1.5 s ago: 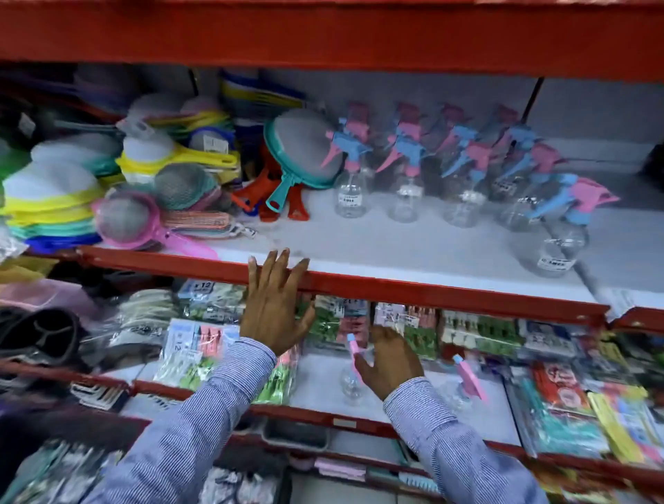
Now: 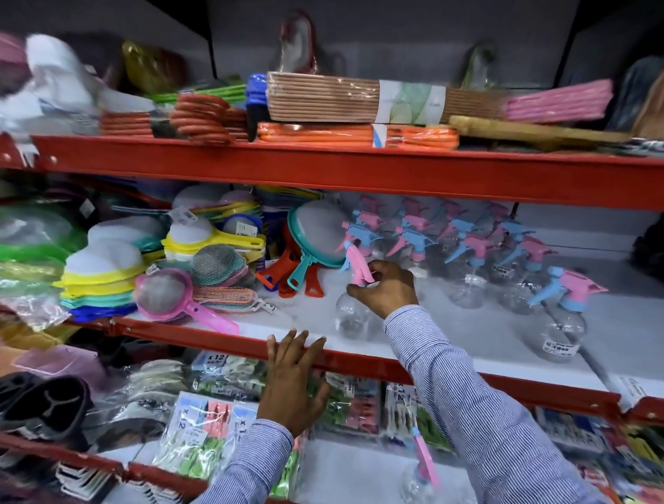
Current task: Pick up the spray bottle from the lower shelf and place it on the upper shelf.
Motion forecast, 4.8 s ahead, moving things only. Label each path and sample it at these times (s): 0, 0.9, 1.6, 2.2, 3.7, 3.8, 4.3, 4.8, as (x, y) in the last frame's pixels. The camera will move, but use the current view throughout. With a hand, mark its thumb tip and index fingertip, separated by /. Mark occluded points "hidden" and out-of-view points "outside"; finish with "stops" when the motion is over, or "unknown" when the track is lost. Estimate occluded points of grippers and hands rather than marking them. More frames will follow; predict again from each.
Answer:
clear spray bottle with pink and blue trigger: (420, 474) (420, 474) (420, 474) (431, 458) (421, 301) stops
left hand: (327, 380)/(324, 340) (329, 381)/(323, 341) (383, 388)/(375, 348) (376, 391)/(374, 353) (376, 385)/(377, 352) (377, 386)/(377, 351) (443, 396)/(430, 357) (431, 395)/(431, 363)
right hand: (349, 289)/(359, 278) (355, 284)/(377, 258) (426, 445)/(431, 437) (428, 457)/(438, 440) (418, 289)/(430, 267) (418, 293)/(432, 263) (515, 417)/(516, 408) (481, 493)/(483, 472)

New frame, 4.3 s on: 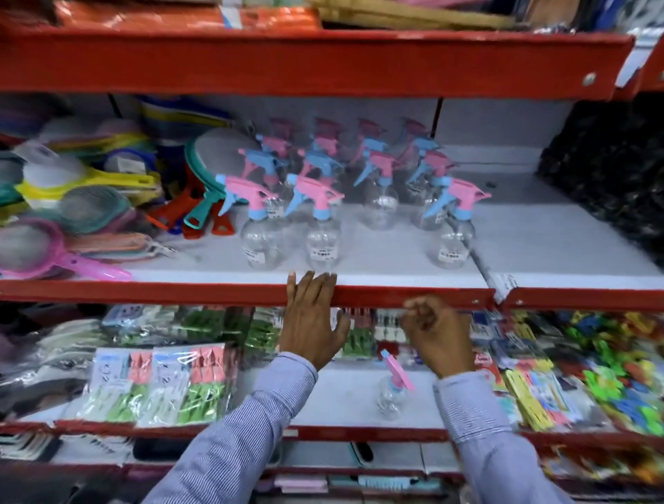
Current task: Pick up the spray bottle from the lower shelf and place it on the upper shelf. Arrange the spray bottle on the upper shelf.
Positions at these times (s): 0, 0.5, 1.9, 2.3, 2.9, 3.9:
clear spray bottle with pink and blue trigger: (392, 387) (394, 383) (386, 226) stops
left hand: (343, 313)/(333, 279) (334, 314)/(334, 285) (334, 318)/(336, 286) (356, 294)/(350, 266) (377, 255)/(377, 237) (317, 256)/(308, 236)
right hand: (405, 321)/(405, 313) (386, 387)/(392, 370) (385, 210)/(414, 178) (412, 240)/(413, 231) (408, 254)/(406, 240) (335, 256)/(334, 236)

